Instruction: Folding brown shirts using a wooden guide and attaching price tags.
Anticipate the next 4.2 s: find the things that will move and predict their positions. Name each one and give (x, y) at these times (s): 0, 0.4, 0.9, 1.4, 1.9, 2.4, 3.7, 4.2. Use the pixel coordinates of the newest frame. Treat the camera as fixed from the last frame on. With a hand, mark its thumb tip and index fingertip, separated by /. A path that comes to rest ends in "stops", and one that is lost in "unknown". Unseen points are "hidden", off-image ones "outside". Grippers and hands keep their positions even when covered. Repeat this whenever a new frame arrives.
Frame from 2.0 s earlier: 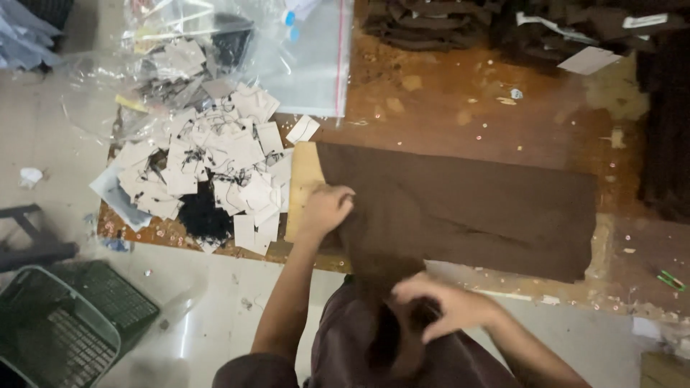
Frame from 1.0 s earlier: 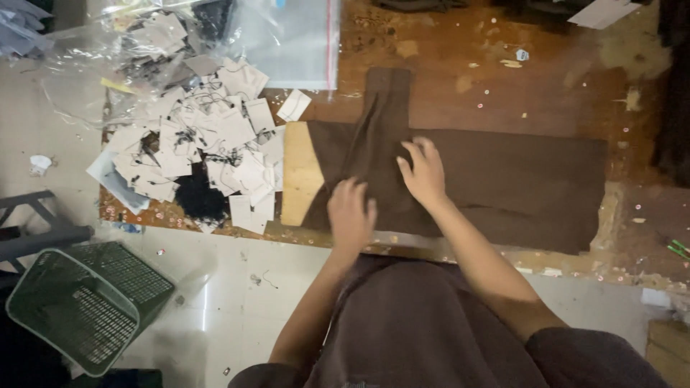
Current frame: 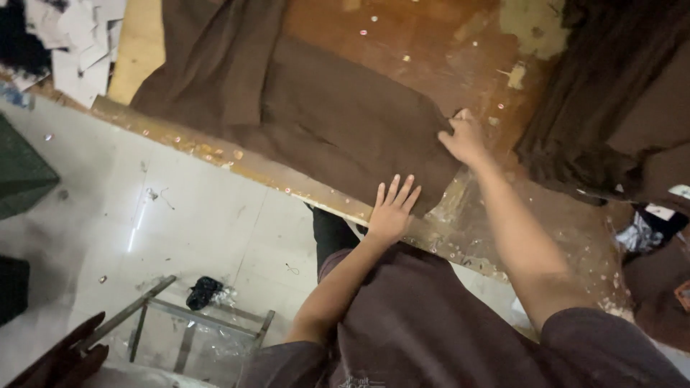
brown shirt: (296, 108) (265, 105) (204, 79) (178, 58) (168, 45) (232, 84) (194, 15) (194, 15)
wooden folding board: (138, 48) (138, 48) (138, 48) (130, 41) (220, 85) (287, 160) (415, 122) (415, 122)
left hand: (411, 216)/(420, 188) (314, 164)/(317, 167) (227, 137)/(237, 144) (123, 105)/(124, 117) (135, 142)/(130, 153) (221, 165)/(215, 164) (91, 16)/outside outside
right hand: (434, 131)/(446, 122) (375, 143)/(356, 123) (235, 89)/(232, 86) outside outside (299, 121)/(300, 112) (179, 44)/(197, 16) (170, 35)/(190, 6)

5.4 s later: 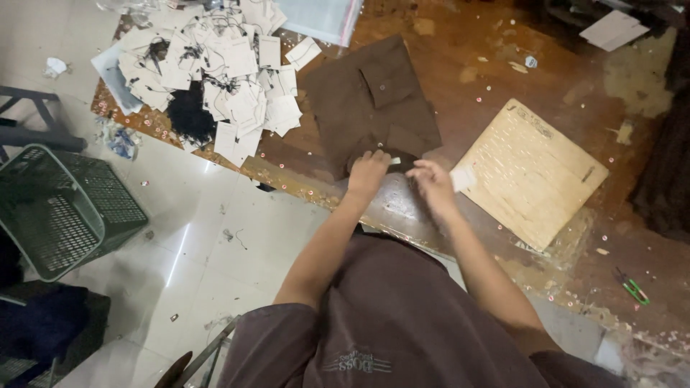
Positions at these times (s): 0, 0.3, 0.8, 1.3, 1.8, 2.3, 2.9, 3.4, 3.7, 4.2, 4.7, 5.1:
brown shirt: (372, 106) (377, 111) (375, 113) (377, 112) (373, 117) (375, 116) (372, 119) (373, 116) (372, 117) (371, 116) (376, 111) (373, 89)
white price tag: (463, 178) (446, 193) (422, 200) hidden hidden hidden (392, 207) (389, 207) (388, 206) (389, 206) (388, 195) (389, 120)
left hand: (384, 168)/(382, 164) (395, 175)/(393, 172) (389, 171)/(388, 167) (376, 144)/(374, 145) (386, 174)/(390, 153) (382, 179)/(385, 156) (385, 184)/(392, 161) (385, 180)/(393, 158) (385, 179)/(391, 156) (388, 176)/(394, 156) (382, 173)/(379, 160) (357, 146)/(360, 131)
right hand: (419, 174)/(420, 163) (399, 178)/(395, 182) (389, 181)/(388, 173) (401, 202)/(397, 194) (412, 197)/(410, 192) (409, 196)/(410, 190) (393, 185)/(393, 179) (395, 180)/(395, 177) (395, 178)/(395, 175) (396, 176)/(396, 173) (389, 178)/(400, 176) (399, 129)/(403, 113)

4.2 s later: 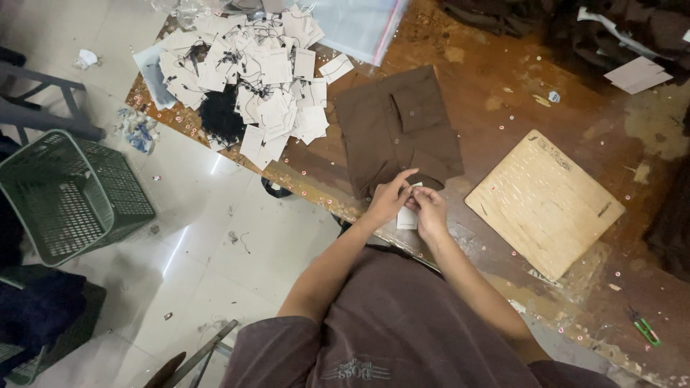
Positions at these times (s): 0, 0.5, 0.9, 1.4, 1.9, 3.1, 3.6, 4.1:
brown shirt: (397, 129) (403, 125) (400, 104) (401, 107) (644, 180) outside stops
white price tag: (408, 218) (407, 207) (415, 135) (406, 129) (627, 208) outside stops
left hand: (409, 188)/(417, 170) (403, 185)/(401, 173) (380, 158)/(384, 143) (380, 131)/(355, 128) (594, 198)/(580, 171) (524, 213)/(519, 197) outside outside
right hand: (415, 190)/(415, 187) (409, 190)/(420, 190) (424, 144)/(430, 129) (429, 109)/(451, 113) (674, 194)/outside (537, 211)/(544, 202) outside unknown

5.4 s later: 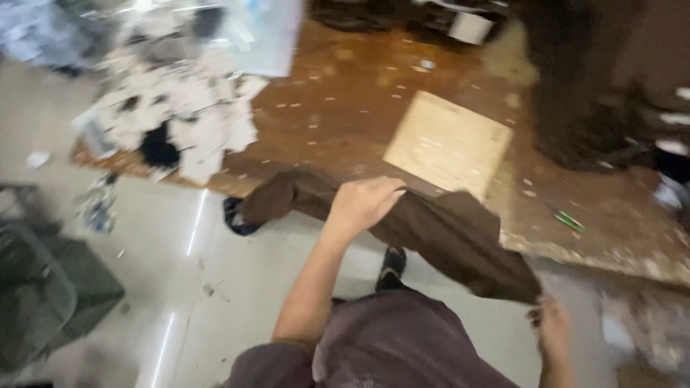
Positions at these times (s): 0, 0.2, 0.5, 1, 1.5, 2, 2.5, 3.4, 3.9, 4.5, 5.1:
brown shirt: (426, 226) (531, 231) (467, 150) (360, 163) (375, 156) (372, 164) (350, 165) (399, 161) (390, 175) (381, 147) (374, 134)
wooden folding board: (448, 145) (448, 145) (448, 145) (448, 145) (496, 133) (514, 126) (418, 125) (283, 124) stops
left hand: (397, 193)/(397, 189) (426, 174)/(425, 173) (325, 172)/(328, 178) (298, 139)/(292, 124) (351, 110)/(348, 99) (383, 139)/(384, 124) (275, 132)/(275, 121) (223, 202)/(218, 191) (270, 235)/(268, 233) (228, 109)/(226, 107) (251, 149)/(252, 157)
right hand: (547, 295)/(536, 297) outside (513, 20)/(513, 14) (394, 143)/(404, 127) (492, 158)/(500, 170) (525, 144)/(535, 142) unknown

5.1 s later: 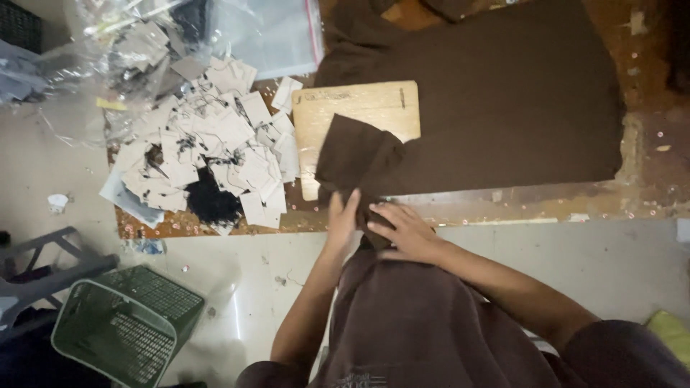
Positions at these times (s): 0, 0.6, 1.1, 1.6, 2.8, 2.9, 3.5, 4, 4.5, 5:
brown shirt: (469, 113) (468, 108) (467, 111) (464, 138) (448, 137) (454, 139) (453, 137) (425, 135) (411, 143) (391, 137)
left hand: (353, 191)/(344, 190) (366, 172)/(358, 159) (352, 35)/(329, 36) (361, 142)/(356, 139) (370, 145)/(381, 149) (359, 149)/(363, 153) (433, 162)/(425, 149) (611, 188)/(608, 154) (521, 176)/(516, 175) (491, 179)/(474, 170)
right hand: (380, 239)/(374, 214) (562, 115)/(535, 107) (551, 6)/outside (562, 142)/(564, 134) (416, 49)/(400, 35) (391, 73)/(379, 47) (471, 104)/(472, 80) (599, 98)/(614, 72) (595, 108)/(572, 102) (461, 129)/(447, 128)

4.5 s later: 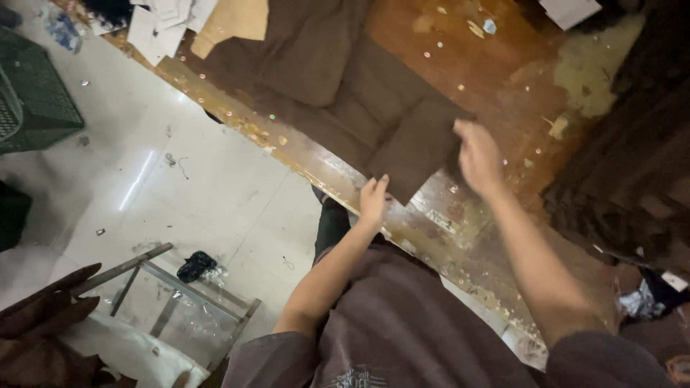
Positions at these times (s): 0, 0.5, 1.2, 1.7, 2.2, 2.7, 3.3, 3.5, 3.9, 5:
brown shirt: (334, 92) (307, 59) (297, 54) (311, 68) (320, 76) (324, 70) (310, 21) stops
wooden folding board: (232, 22) (232, 22) (244, 11) (353, 115) (370, 136) (467, 161) (470, 135) stops
white price tag: hidden hidden hidden hidden hidden hidden hidden outside outside (369, 86)
left hand: (388, 178)/(389, 179) (337, 132)/(335, 121) (204, 39)/(202, 62) (267, 135)/(263, 133) (293, 120)/(284, 120) (286, 98)/(281, 110) outside outside outside (304, 90)/(304, 79)
right hand: (464, 148)/(452, 129) (350, 76)/(344, 71) (302, 3)/outside (358, 35)/(347, 29) (366, 141)/(366, 143) (496, 201)/(501, 196) (260, 44)/(282, 25) (257, 35)/(281, 17) outside (400, 101)/(401, 112)

